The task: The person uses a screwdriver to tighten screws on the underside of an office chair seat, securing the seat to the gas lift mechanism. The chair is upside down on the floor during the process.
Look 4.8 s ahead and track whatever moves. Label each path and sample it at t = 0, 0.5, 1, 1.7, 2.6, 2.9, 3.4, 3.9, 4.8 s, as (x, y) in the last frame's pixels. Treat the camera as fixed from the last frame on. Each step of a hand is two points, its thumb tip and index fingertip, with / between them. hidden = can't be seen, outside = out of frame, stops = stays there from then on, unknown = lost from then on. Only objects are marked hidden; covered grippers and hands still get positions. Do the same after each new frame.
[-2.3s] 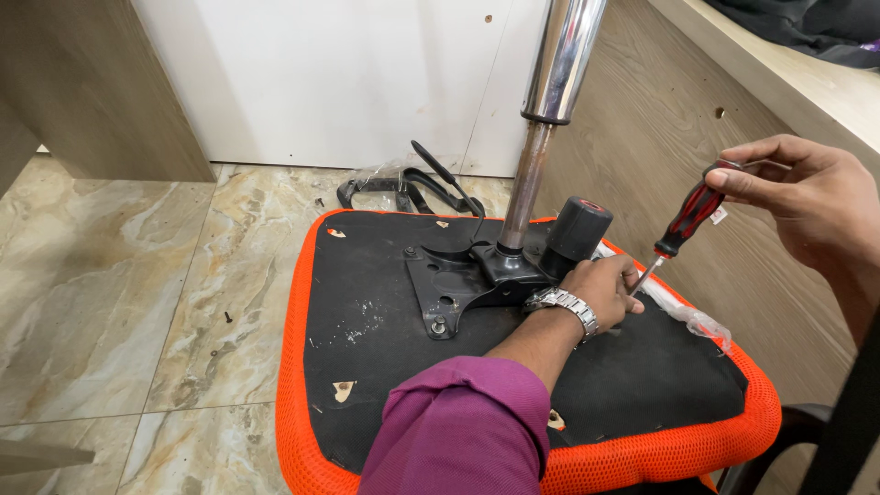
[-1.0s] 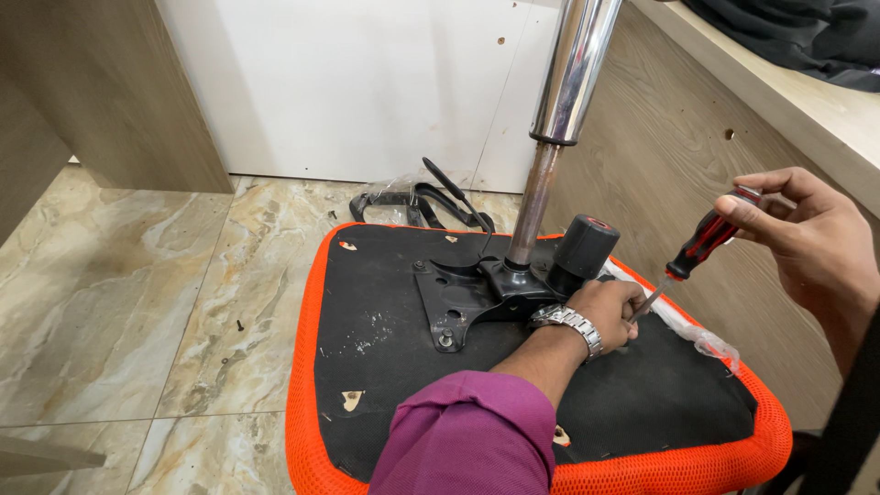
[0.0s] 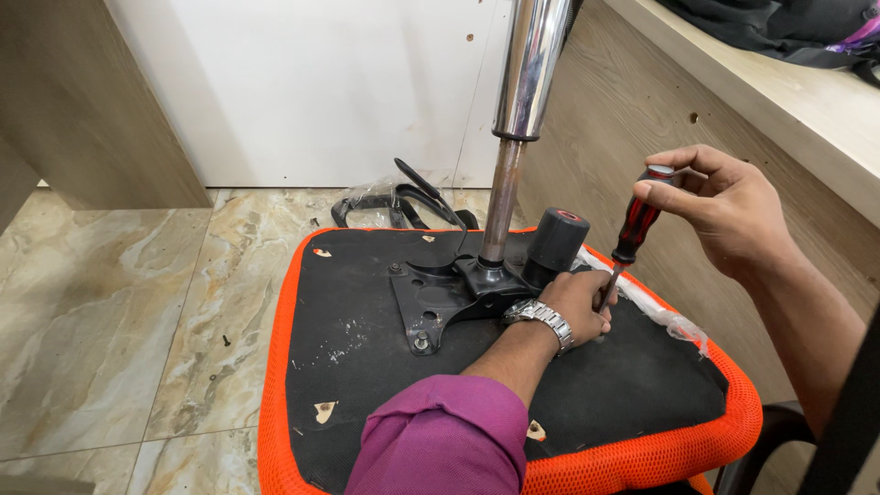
red and black screwdriver: (631, 237) (642, 238) (638, 237) (637, 240) (640, 239) (651, 243) (642, 240) stops
left hand: (608, 323)/(609, 305) (608, 313)/(610, 304) (606, 327)/(607, 304) (593, 299)/(613, 285) (615, 309)/(620, 289) (621, 318)/(610, 299) stops
right hand: (648, 190)/(650, 168) (646, 191)/(655, 168) (656, 191)/(650, 167) (652, 197)/(653, 171) (663, 193)/(656, 163) (648, 197)/(656, 159) (640, 203)/(653, 156) (642, 196)/(646, 163) (669, 197)/(660, 162)

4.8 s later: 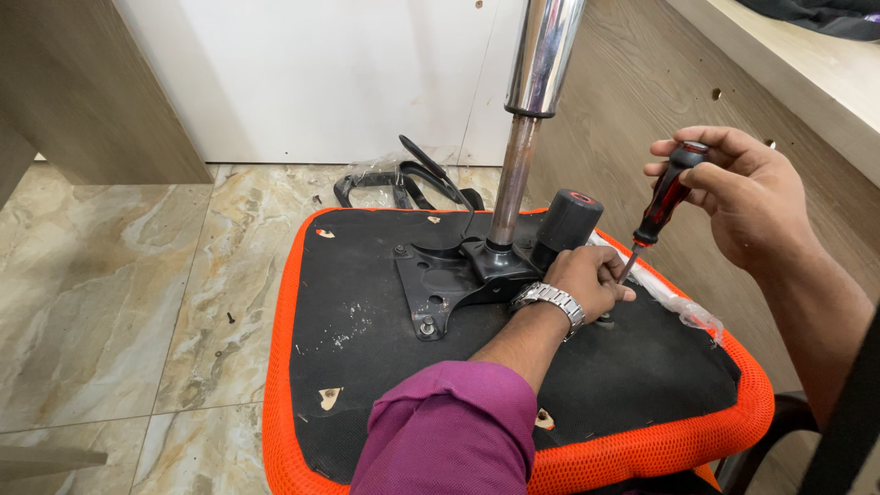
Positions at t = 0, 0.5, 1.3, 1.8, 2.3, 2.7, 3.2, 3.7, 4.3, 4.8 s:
right hand: (689, 172)/(680, 134) (666, 168)/(675, 136) (685, 171)/(676, 134) (677, 169)/(695, 123) (665, 169)/(675, 129) (663, 167)/(671, 137) (662, 171)/(673, 139) (664, 168)/(669, 144) (671, 170)/(674, 142) (691, 178)/(683, 137)

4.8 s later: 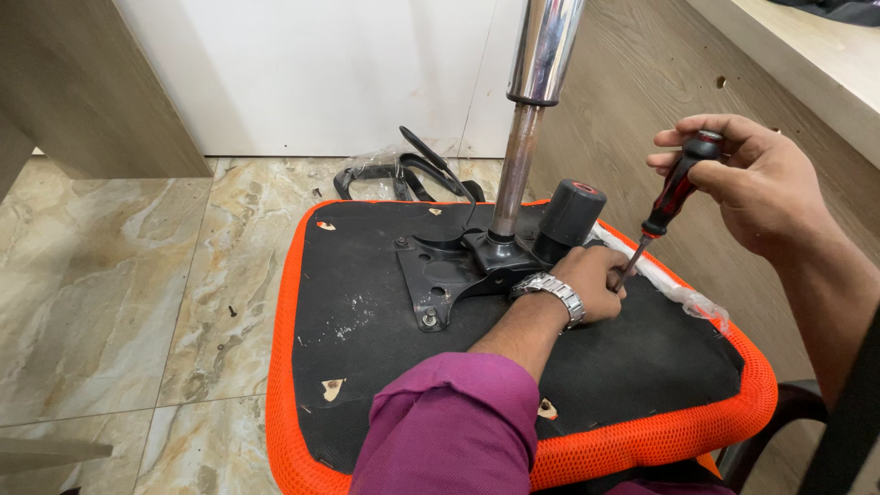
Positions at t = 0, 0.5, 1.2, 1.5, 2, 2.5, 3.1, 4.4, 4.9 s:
left hand: (618, 299)/(626, 276) (629, 278)/(634, 257) (613, 297)/(627, 277) (621, 281)/(629, 268) (625, 281)/(629, 265) (626, 276)/(628, 261) (635, 269)/(626, 253) (636, 274)/(630, 258) (635, 273)/(634, 256)
right hand: (693, 171)/(684, 130) (690, 160)/(689, 120) (686, 161)/(694, 126) (692, 152)/(693, 120) (689, 162)/(696, 121) (676, 169)/(678, 128) (670, 168)/(675, 125) (669, 166)/(670, 136) (679, 163)/(674, 125)

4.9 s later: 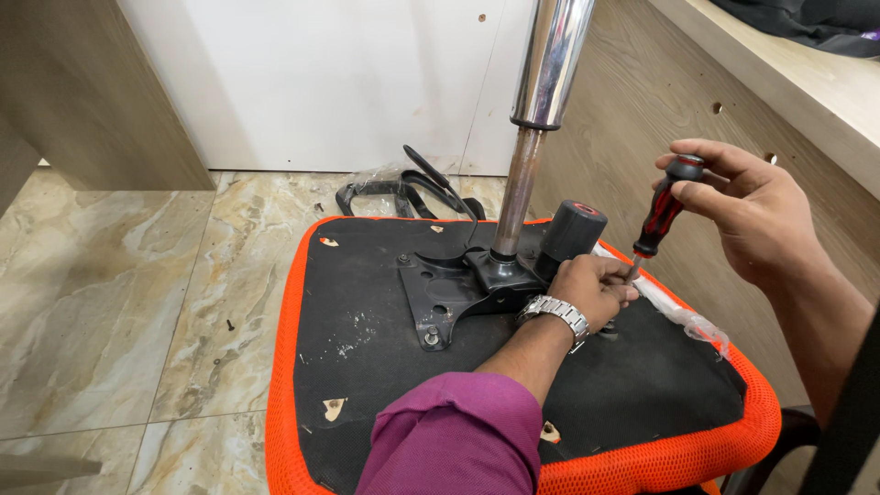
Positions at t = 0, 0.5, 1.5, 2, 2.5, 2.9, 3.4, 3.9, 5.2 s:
right hand: (680, 188)/(675, 151) (677, 183)/(681, 149) (674, 180)/(674, 154) (687, 172)/(680, 154) (689, 187)/(680, 153) (676, 189)/(681, 155) (671, 186)/(675, 158) (681, 179)/(676, 159) (668, 177)/(687, 153)

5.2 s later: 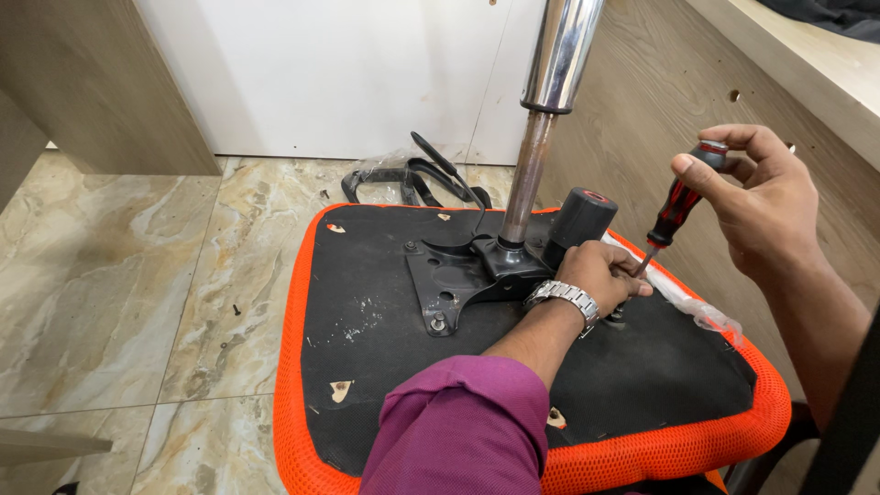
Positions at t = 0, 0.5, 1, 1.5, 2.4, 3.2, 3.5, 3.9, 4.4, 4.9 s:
red and black screwdriver: (670, 219) (670, 218) (671, 223) (672, 223) (668, 224) (679, 222) (679, 222) (683, 223) (678, 219) (754, 228)
left hand: (650, 292)/(642, 279) (642, 284)/(645, 272) (650, 292)/(638, 277) (650, 295)/(633, 276) (624, 314)/(626, 301) (636, 321)/(635, 288) (629, 319)/(629, 288) (626, 318)/(635, 295) (632, 326)/(626, 297) (634, 321)/(630, 291)
right hand: (684, 167)/(704, 142) (698, 171)/(703, 137) (701, 177)/(705, 132) (704, 187)/(703, 137) (681, 185)/(690, 145) (693, 181)/(703, 140) (695, 174)/(697, 147) (708, 177)/(698, 142) (692, 178)/(715, 130) (737, 158)/(731, 125)

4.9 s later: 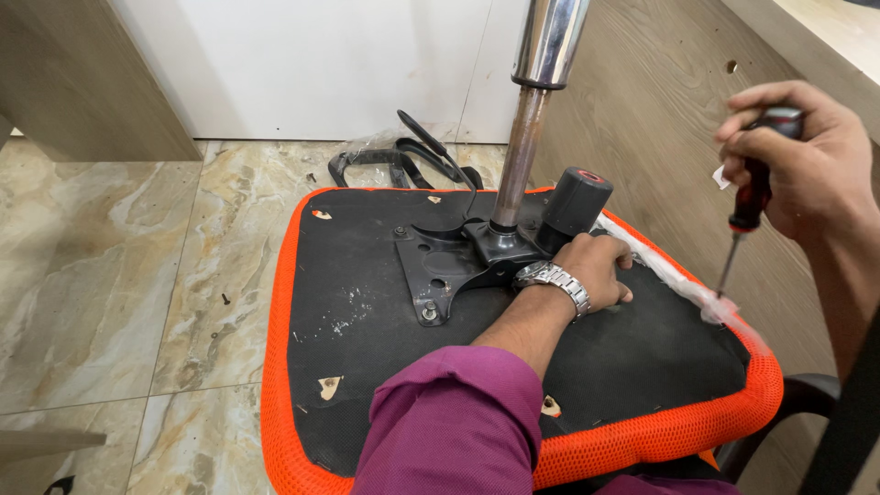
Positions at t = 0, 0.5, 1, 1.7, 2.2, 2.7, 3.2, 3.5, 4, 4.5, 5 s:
red and black screwdriver: (751, 202) (697, 278) (638, 264) (636, 265) (650, 248) (683, 239) (665, 227) (666, 221) (672, 222) (685, 228) (669, 208)
left hand: (627, 301)/(623, 270) (614, 275)/(599, 248) (618, 273)/(611, 240) (614, 294)/(607, 256) (614, 289)/(610, 243) (610, 226)/(607, 217) (615, 222)/(607, 207) (618, 220)/(614, 219) (621, 218)/(623, 215) (604, 198)/(595, 197) (556, 180)/(565, 182)
right hand: (734, 129)/(729, 94) (617, 285)/(632, 282) (624, 296)/(614, 287) (624, 296)/(623, 280) (625, 280)/(623, 268) (629, 235)/(634, 223) (619, 248)/(620, 228) (621, 238)/(627, 223) (626, 228)/(632, 223) (630, 210)/(631, 198) (634, 149)/(630, 140)

